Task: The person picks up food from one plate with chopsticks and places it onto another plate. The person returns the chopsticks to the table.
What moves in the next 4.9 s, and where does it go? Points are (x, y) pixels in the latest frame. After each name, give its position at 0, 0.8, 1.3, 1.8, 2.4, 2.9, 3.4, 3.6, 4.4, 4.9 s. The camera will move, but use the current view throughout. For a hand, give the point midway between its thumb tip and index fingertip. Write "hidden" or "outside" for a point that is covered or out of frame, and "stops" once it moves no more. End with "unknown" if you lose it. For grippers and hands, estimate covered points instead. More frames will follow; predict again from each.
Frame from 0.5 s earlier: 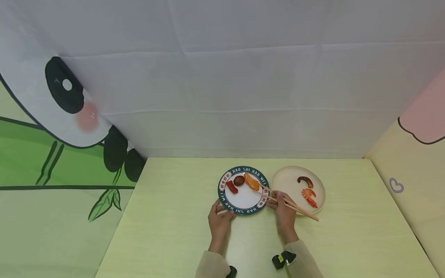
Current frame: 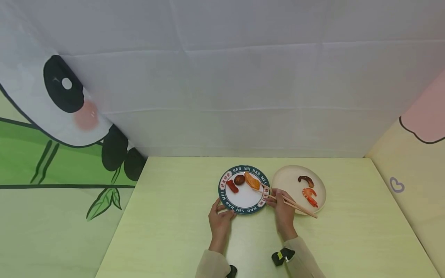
pair of wooden chopsticks: (285, 202) (283, 201) (280, 200) (279, 200) (277, 199) (276, 200) (274, 199) (274, 200) (276, 200) (279, 201)
right hand: (268, 189) (266, 189) (265, 188) (262, 188) (261, 188) (261, 188) (259, 187) (259, 187) (262, 188) (264, 188)

